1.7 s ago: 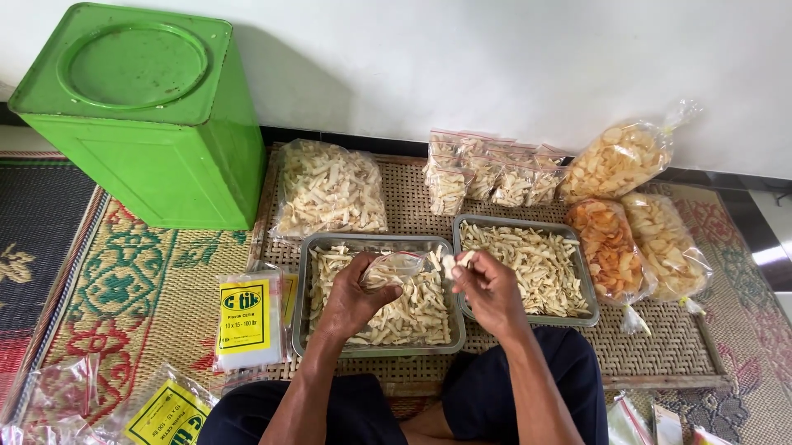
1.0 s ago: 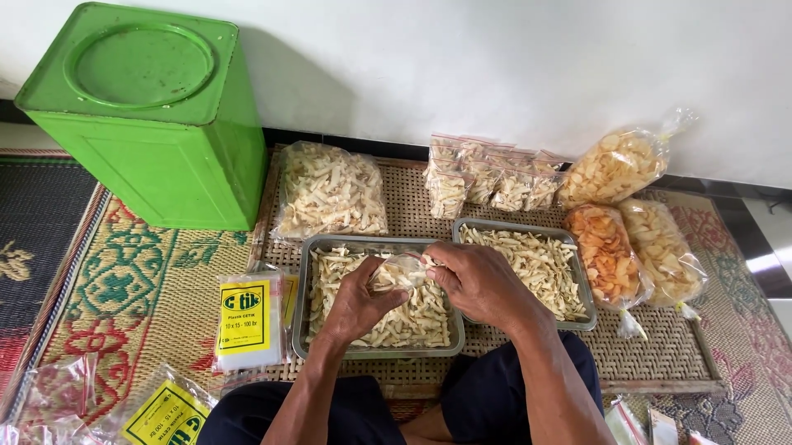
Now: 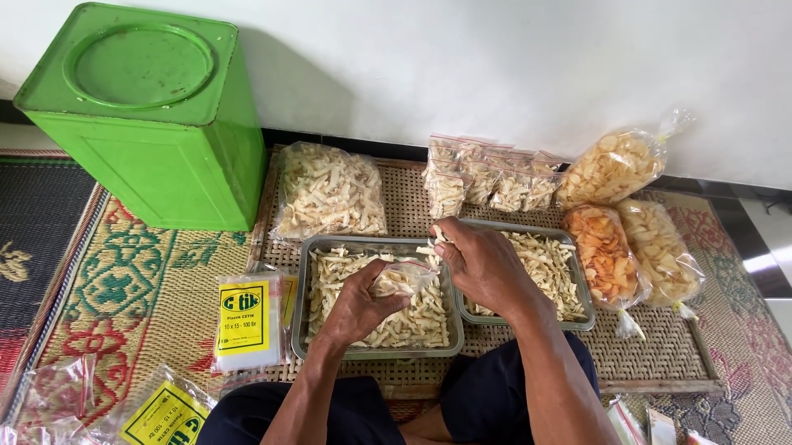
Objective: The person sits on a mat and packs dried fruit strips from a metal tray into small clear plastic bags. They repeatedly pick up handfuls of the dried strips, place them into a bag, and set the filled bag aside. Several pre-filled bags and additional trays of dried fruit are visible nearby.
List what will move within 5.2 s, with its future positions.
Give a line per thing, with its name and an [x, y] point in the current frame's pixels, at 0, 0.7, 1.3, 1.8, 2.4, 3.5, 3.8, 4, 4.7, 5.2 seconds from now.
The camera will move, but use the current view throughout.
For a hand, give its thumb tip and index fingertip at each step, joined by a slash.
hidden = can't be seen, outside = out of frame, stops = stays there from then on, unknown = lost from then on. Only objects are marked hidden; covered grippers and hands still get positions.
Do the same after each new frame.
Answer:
small clear zip bag: [401, 281] [399, 276] [403, 281] [405, 287] [404, 286] [432, 278] [446, 288] [438, 286] [443, 280] [448, 278]
handful of dried fruit strips: [434, 245] [422, 264] [413, 264] hidden hidden hidden hidden hidden hidden hidden
left hand: [414, 304]/[408, 277] [413, 296]/[406, 273] [417, 304]/[415, 276] [416, 305]/[412, 277] [420, 308]/[421, 273] [426, 293]/[420, 262] [421, 261]/[423, 261] [418, 256]/[420, 261] [443, 321]/[428, 271] [449, 301]/[439, 274]
right hand: [439, 246]/[433, 234] [433, 273]/[419, 260] [418, 267]/[416, 268] [424, 283]/[415, 276] [409, 275]/[400, 274] [455, 279]/[459, 284] [465, 277]/[465, 281] [469, 281]/[450, 273] [475, 278]/[466, 279] [471, 266]/[467, 271]

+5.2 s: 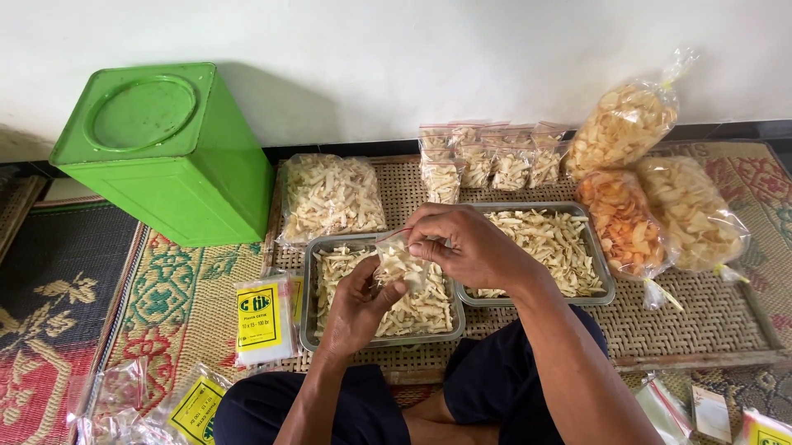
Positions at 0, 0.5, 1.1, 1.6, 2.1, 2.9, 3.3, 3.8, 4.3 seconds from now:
small clear zip bag: [398, 262] [397, 264] [394, 271] [394, 268] [391, 266] [394, 293] [397, 316] [402, 322] [415, 317]
left hand: [407, 284]/[401, 260] [398, 271]/[408, 256] [367, 243]/[381, 245] [367, 231]/[383, 234] [359, 232]/[372, 233] [368, 262]/[366, 267] [372, 285]/[371, 291] [381, 301]/[380, 305] [407, 303]/[407, 307]
right hand: [409, 248]/[408, 253] [393, 246]/[400, 255] [400, 238]/[406, 248] [406, 242]/[408, 248] [407, 237]/[401, 221] [417, 264]/[416, 269] [421, 291]/[422, 290] [420, 299]/[417, 301] [425, 298]/[425, 305]

